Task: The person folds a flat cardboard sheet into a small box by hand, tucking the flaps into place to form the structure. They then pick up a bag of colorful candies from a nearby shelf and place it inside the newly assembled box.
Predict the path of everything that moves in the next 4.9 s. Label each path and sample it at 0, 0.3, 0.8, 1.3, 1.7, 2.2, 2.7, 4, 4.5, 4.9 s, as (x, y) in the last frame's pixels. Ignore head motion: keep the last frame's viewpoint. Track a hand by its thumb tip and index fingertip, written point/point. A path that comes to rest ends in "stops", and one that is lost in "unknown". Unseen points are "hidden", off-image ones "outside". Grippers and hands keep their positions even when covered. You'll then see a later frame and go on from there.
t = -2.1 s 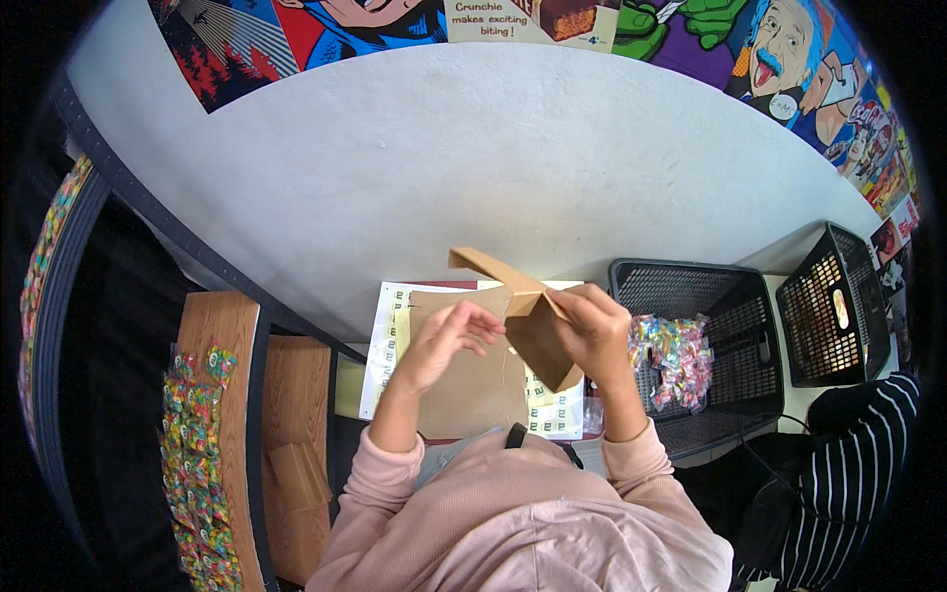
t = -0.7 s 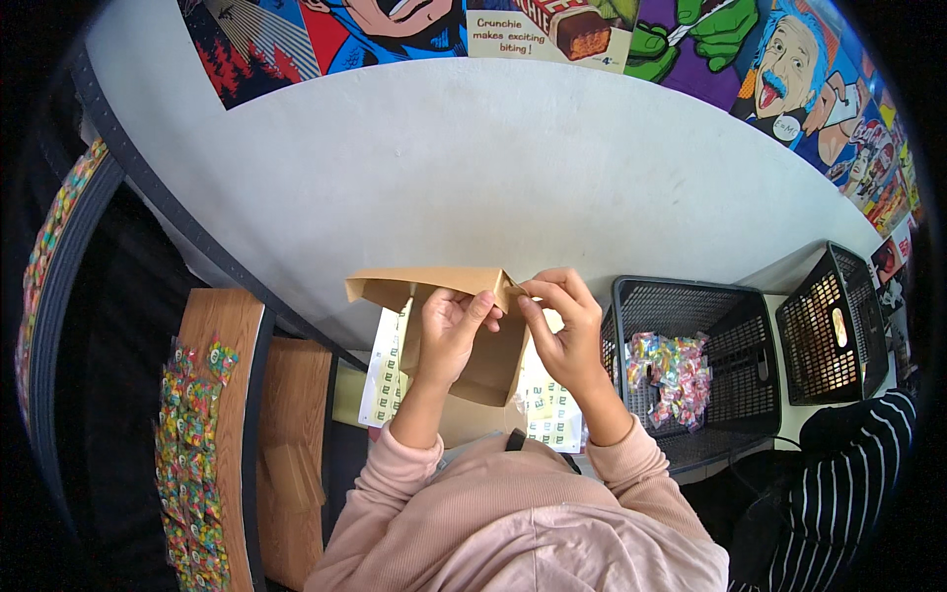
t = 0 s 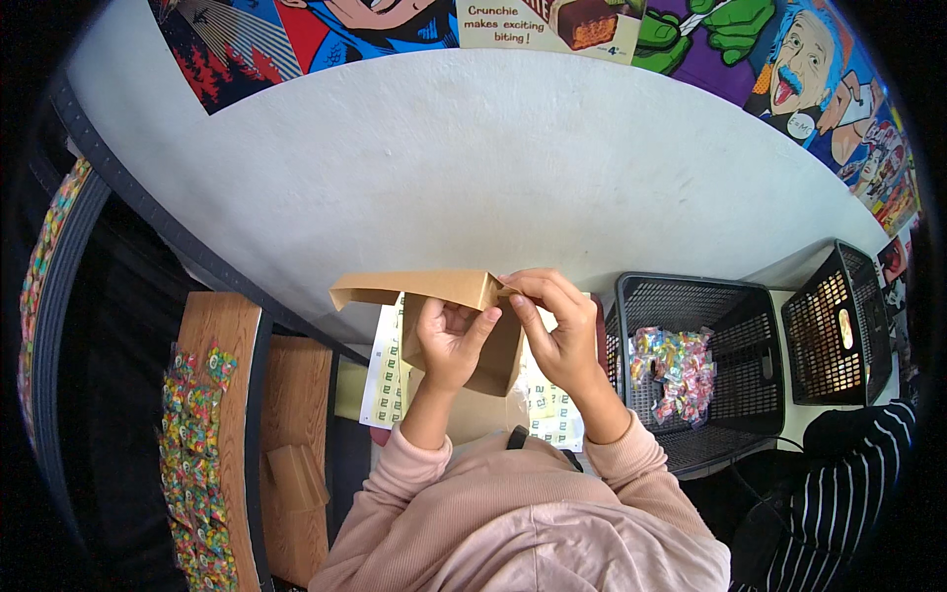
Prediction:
brown cardboard box: (459, 314) (449, 319) (451, 318) (461, 322) (462, 316) (451, 320) (450, 325) (459, 313) (464, 310) (486, 304)
left hand: (492, 311)/(469, 278) (492, 311)/(466, 281) (491, 311)/(472, 292) (486, 319)/(482, 303) (490, 317)/(483, 298) (494, 320)/(487, 303) (490, 324)/(487, 306) (482, 311)/(480, 303) stops
right hand: (515, 299)/(512, 287) (514, 303)/(512, 290) (502, 306)/(505, 294) (501, 311)/(506, 299) (507, 308)/(510, 299) (507, 318)/(507, 303) (511, 319)/(514, 311) (506, 315)/(507, 303) (503, 314)/(506, 304) (504, 326)/(516, 295)

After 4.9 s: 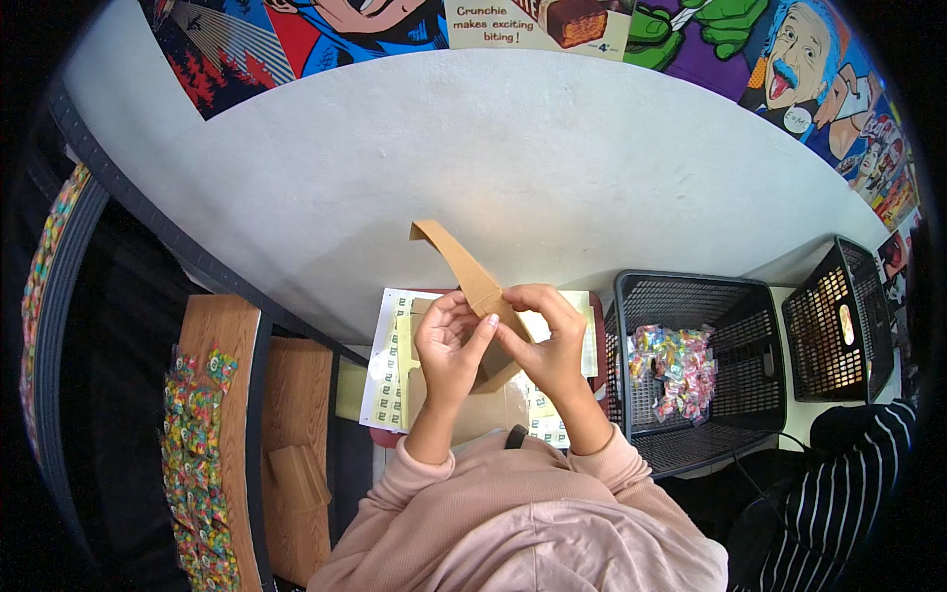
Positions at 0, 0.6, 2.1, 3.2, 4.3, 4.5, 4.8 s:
brown cardboard box: (481, 303) (475, 295) (486, 303) (500, 272) (443, 311) stops
left hand: (488, 314)/(475, 296) (488, 318)/(477, 292) (435, 386)/(401, 287) (392, 350)/(353, 318) (477, 309)/(494, 293) (487, 321)/(498, 295) (475, 320)/(486, 288)
right hand: (499, 325)/(511, 294) (491, 341)/(504, 309) (577, 292)/(573, 266) (584, 295)/(606, 275) (526, 316)/(536, 308) (528, 319)/(542, 312) (537, 310)/(544, 306)

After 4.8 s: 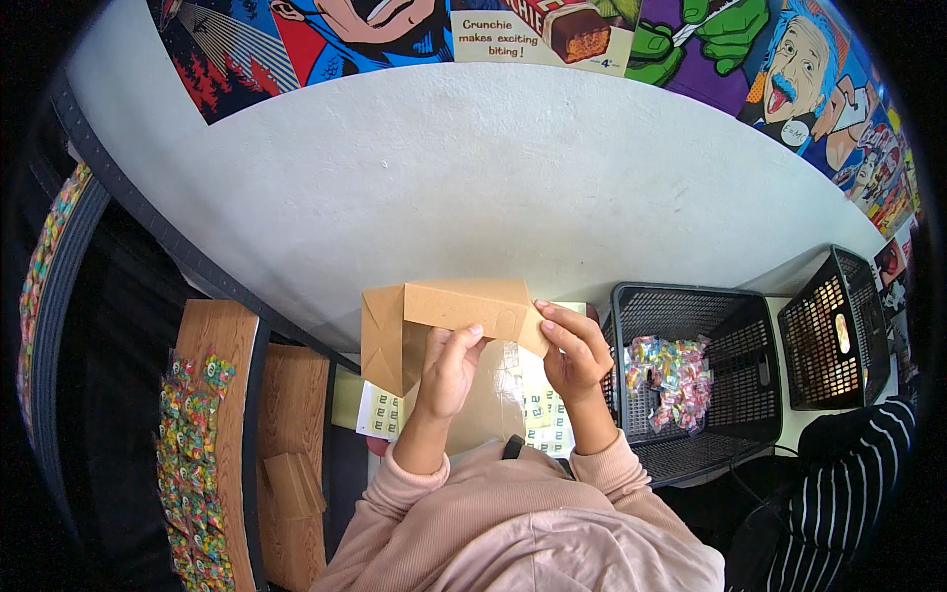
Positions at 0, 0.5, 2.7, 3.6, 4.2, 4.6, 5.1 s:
brown cardboard box: (441, 321) (433, 333) (463, 347) (469, 336) (461, 334) stops
left hand: (475, 332)/(486, 300) (487, 330)/(493, 311) (508, 371)/(508, 356) (501, 360)/(501, 363) (495, 354)/(499, 357) (492, 357)/(499, 359) (492, 363)/(496, 360)
right hand: (536, 323)/(544, 319) (532, 333)/(535, 325) (517, 368)/(521, 358) (525, 344)/(520, 350) (513, 354)/(511, 345) (510, 358)/(509, 351) (505, 360)/(506, 356)

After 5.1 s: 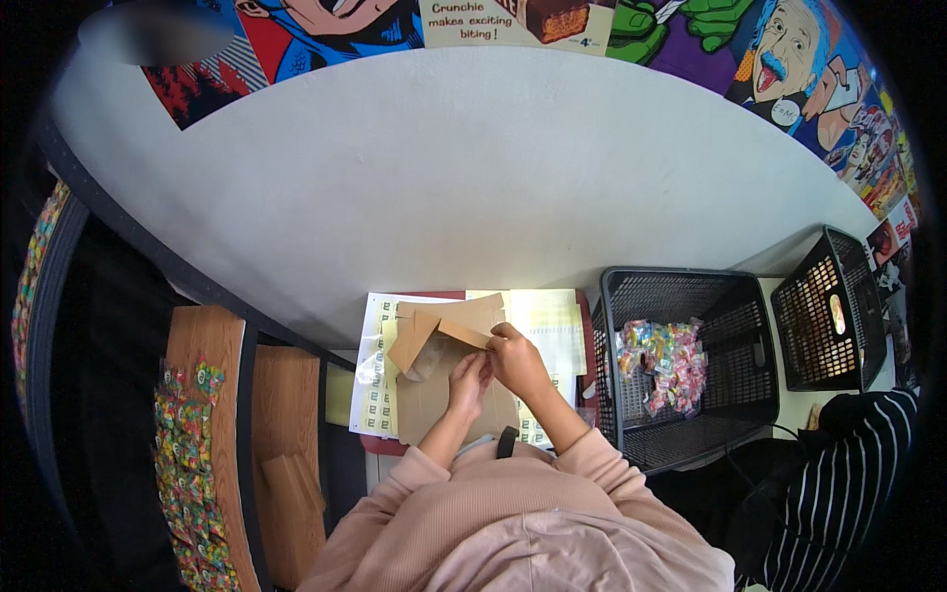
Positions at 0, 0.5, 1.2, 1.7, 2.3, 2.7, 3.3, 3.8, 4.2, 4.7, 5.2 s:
brown cardboard box: (442, 330) (440, 327) (441, 329) (442, 326) (442, 320) (443, 321) (441, 319) (448, 345) (448, 355) stops
left hand: (481, 354)/(485, 350) (478, 352)/(478, 348) (481, 352)/(480, 349) (480, 350)/(479, 347) (484, 345)/(479, 343) (485, 344)/(481, 342) (482, 343)/(478, 339) (490, 341)/(483, 329) (492, 346)/(486, 332) stops
right hand: (494, 350)/(495, 346) (488, 348)/(491, 346) (492, 347)/(494, 345) (494, 345)/(496, 343) (493, 339)/(498, 337) (495, 341)/(497, 335) (493, 337)/(494, 332) (504, 324)/(504, 321) (502, 334)/(504, 333) (502, 349)/(503, 345) (512, 345)/(516, 337)

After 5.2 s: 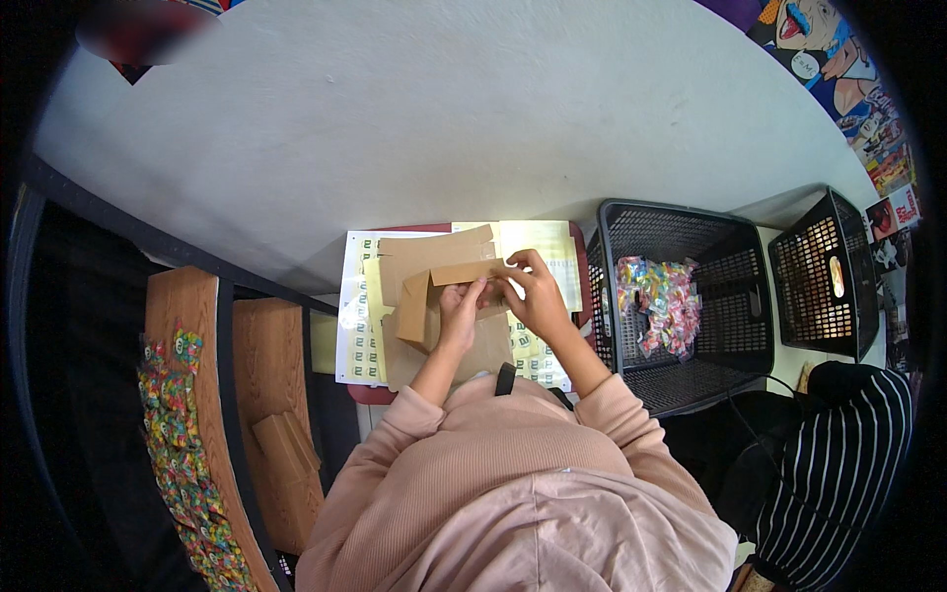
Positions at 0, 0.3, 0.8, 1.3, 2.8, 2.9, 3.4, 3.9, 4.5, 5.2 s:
brown cardboard box: (441, 299) (443, 302) (447, 311) (446, 312) (442, 280) (449, 275) (466, 281) (460, 283) (455, 289) (469, 270)
left hand: (481, 280)/(480, 273) (483, 283)/(480, 275) (488, 290)/(485, 283) (491, 289)/(487, 285) (479, 284)/(467, 260) (483, 289)/(472, 265) (491, 305)/(479, 269) (485, 293)/(479, 265) (487, 287)/(485, 269) (467, 284)/(481, 270)
right hand: (506, 282)/(510, 273) (503, 280)/(496, 284) (502, 284)/(520, 281) (502, 285)/(519, 283) (495, 285)/(503, 247) (502, 284)/(498, 247) (514, 293)/(501, 276) (508, 288)/(499, 265) (502, 290)/(493, 289) (485, 297)/(488, 293)

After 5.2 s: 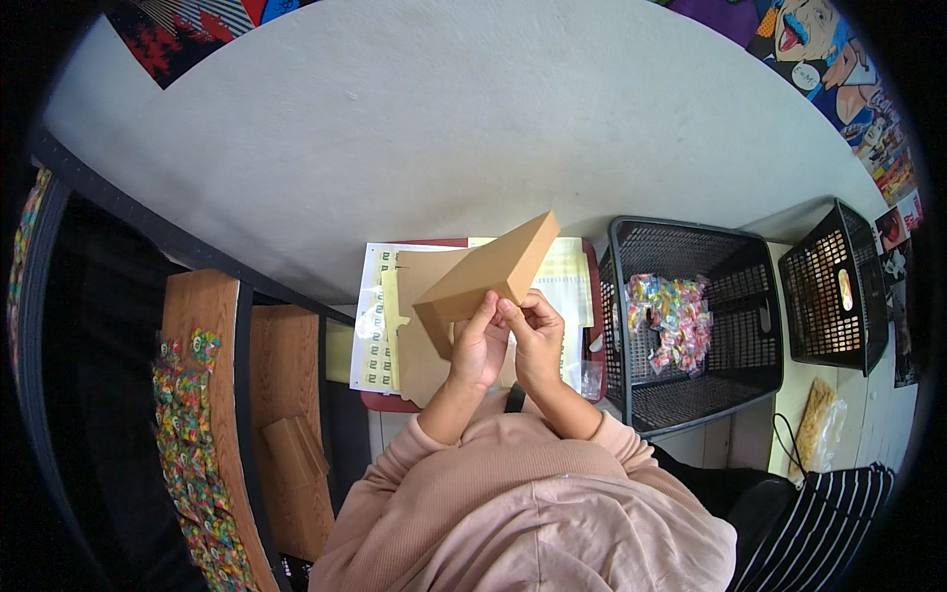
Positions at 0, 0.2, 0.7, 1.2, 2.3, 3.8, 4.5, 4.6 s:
brown cardboard box: (482, 281) (494, 278) (506, 297) (479, 339) (439, 496) (348, 450) (257, 495) (253, 481)
bag of colorful candies: (206, 348) (206, 348) (206, 348) (206, 348) (206, 348) (206, 348) (211, 334) (220, 318)
left hand: (480, 295)/(493, 282) (468, 298)/(483, 289) (436, 336)/(473, 315) (422, 378)/(400, 348) (424, 532)/(417, 516) (369, 506)/(362, 483) (298, 549)/(291, 530) (291, 538)/(286, 517)
right hand: (496, 307)/(500, 304) (500, 318)/(509, 305) (553, 279)/(550, 271) (531, 306)/(525, 307) (457, 457)/(443, 437) (382, 417)/(363, 392) (216, 327)/(219, 291) (226, 310)/(227, 279)

